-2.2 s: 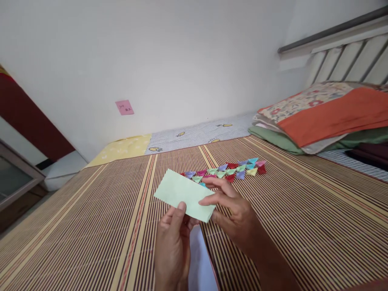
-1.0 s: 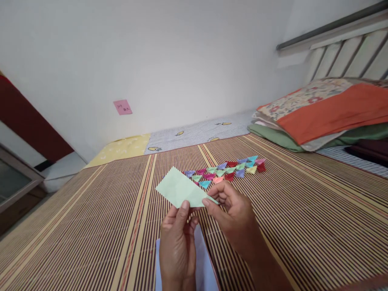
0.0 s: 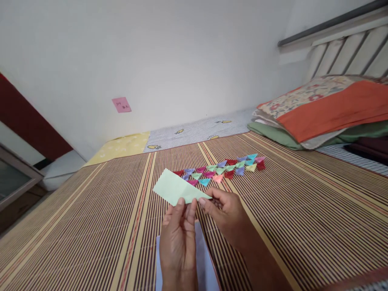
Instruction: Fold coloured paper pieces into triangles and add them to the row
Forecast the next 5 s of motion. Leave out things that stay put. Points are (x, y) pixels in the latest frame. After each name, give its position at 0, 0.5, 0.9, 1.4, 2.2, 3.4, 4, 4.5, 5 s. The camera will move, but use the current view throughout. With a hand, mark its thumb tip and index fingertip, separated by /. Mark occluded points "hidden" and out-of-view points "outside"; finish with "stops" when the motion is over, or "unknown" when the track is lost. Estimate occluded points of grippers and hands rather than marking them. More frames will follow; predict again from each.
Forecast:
light green folding paper: (178, 189) (188, 185) (204, 192) (198, 205) (197, 192) (196, 195) (219, 193) (210, 193) (202, 193)
left hand: (184, 201)/(177, 198) (192, 198)/(187, 199) (196, 195)/(207, 208) (190, 199)/(189, 201) (197, 198)/(197, 197) (197, 200)/(197, 203) (210, 203)/(210, 211) (205, 203)/(205, 213) (194, 199)/(194, 208)
right hand: (201, 198)/(201, 208) (207, 194)/(203, 190) (218, 192)/(216, 196) (211, 207)/(198, 207) (209, 194)/(212, 202) (215, 193)/(220, 203) (221, 188)/(223, 195) (209, 200)/(212, 200) (228, 183)/(231, 197)

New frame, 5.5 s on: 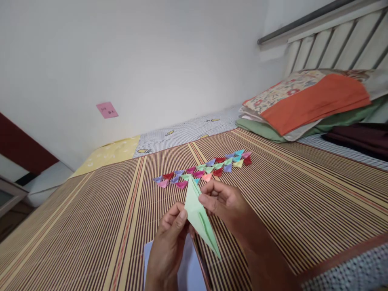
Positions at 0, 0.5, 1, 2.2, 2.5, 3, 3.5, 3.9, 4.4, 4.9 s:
light green folding paper: (198, 213) (198, 212) (194, 208) (178, 207) (178, 204) (180, 209) (185, 211) (176, 209) (191, 220) (199, 221)
left hand: (187, 207)/(189, 222) (184, 207)/(187, 221) (183, 201)/(187, 206) (176, 201)/(176, 198) (174, 202)/(175, 200) (175, 203)/(173, 207) (180, 203)/(182, 215) (169, 204)/(171, 218) (188, 208)/(183, 226) (186, 208)/(186, 224)
right hand: (198, 195)/(201, 200) (201, 206)/(200, 206) (194, 203)/(199, 213) (184, 204)/(191, 214) (184, 209)/(186, 215) (187, 206)/(194, 216) (189, 202)/(191, 208) (179, 218)/(177, 208) (194, 202)/(192, 200) (189, 203)/(195, 207)

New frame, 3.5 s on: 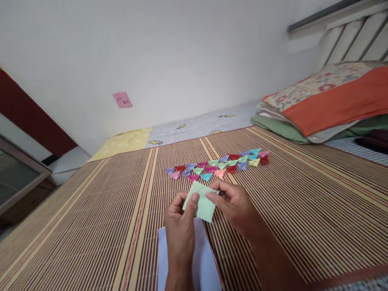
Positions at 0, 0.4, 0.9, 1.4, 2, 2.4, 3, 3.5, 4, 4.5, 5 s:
light green folding paper: (201, 201) (192, 199) (207, 211) (216, 212) (209, 199) (213, 203) (214, 207) (200, 203) (197, 206) stops
left hand: (197, 193)/(197, 205) (186, 193)/(186, 207) (205, 199)/(198, 216) (203, 199)/(201, 214) (205, 198)/(202, 193) (211, 202)/(203, 191) (202, 198)/(204, 190) (191, 194)/(198, 195) (189, 193)/(196, 197) stops
right hand: (206, 193)/(207, 199) (195, 207)/(193, 198) (211, 194)/(207, 192) (207, 195)/(211, 199) (213, 183)/(216, 192) (213, 187)/(214, 196) (208, 190)/(212, 197) (208, 196)/(204, 187) (204, 211)/(202, 209) (201, 222)/(201, 207) (210, 206)/(203, 207)

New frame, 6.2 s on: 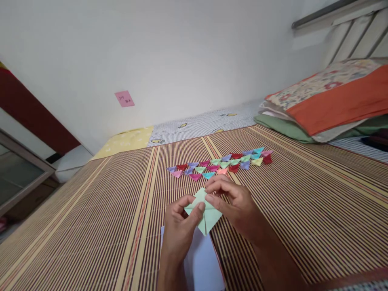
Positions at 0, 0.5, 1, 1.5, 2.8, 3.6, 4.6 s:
left hand: (205, 203)/(202, 213) (208, 203)/(206, 214) (212, 206)/(209, 217) (207, 200)/(205, 209) (206, 198)/(202, 201) (204, 199)/(204, 208) (198, 196)/(198, 200)
right hand: (207, 195)/(207, 197) (208, 198)/(212, 200) (210, 195)/(217, 203) (210, 194)/(215, 201) (209, 192)/(215, 203) (208, 195)/(215, 205) (208, 196)/(215, 209)

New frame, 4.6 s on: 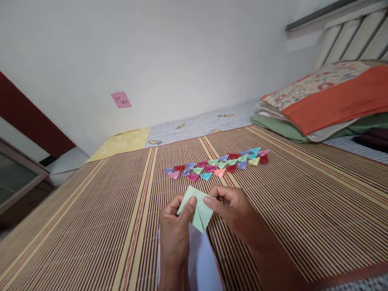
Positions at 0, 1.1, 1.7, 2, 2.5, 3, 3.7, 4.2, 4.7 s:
light green folding paper: (197, 209) (214, 210) (218, 207) (207, 218) (216, 221) (214, 218) (212, 219) (213, 219) (191, 192)
left hand: (196, 197)/(196, 202) (211, 202)/(208, 221) (207, 206)/(205, 216) (213, 212)/(209, 218) (219, 215)/(212, 224) (215, 207)/(210, 217) (209, 212)/(200, 221) (209, 213)/(200, 222) (187, 194)/(184, 192)
right hand: (205, 197)/(212, 211) (213, 186)/(216, 199) (217, 184)/(220, 197) (204, 197)/(209, 208) (213, 189)/(211, 207) (210, 192)/(212, 206) (211, 196)/(227, 213) (215, 189)/(218, 207) (196, 200)/(199, 212)

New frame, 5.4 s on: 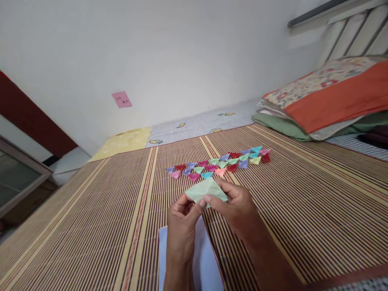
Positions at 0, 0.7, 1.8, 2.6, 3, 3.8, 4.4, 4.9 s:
light green folding paper: (206, 192) (195, 198) (190, 193) (195, 194) (194, 194) (196, 197) stops
left hand: (208, 198)/(205, 190) (178, 188)/(188, 187) (186, 193)/(187, 192) (192, 192)/(194, 193) (195, 193)/(194, 191) (198, 193)/(196, 195) (197, 192)/(195, 199) (192, 194)/(192, 201)
right hand: (206, 195)/(208, 198) (205, 194)/(195, 197) (196, 196)/(194, 201) (201, 193)/(200, 204) (201, 194)/(201, 203) (202, 194)/(206, 206) (199, 196)/(208, 207) (199, 197)/(206, 206)

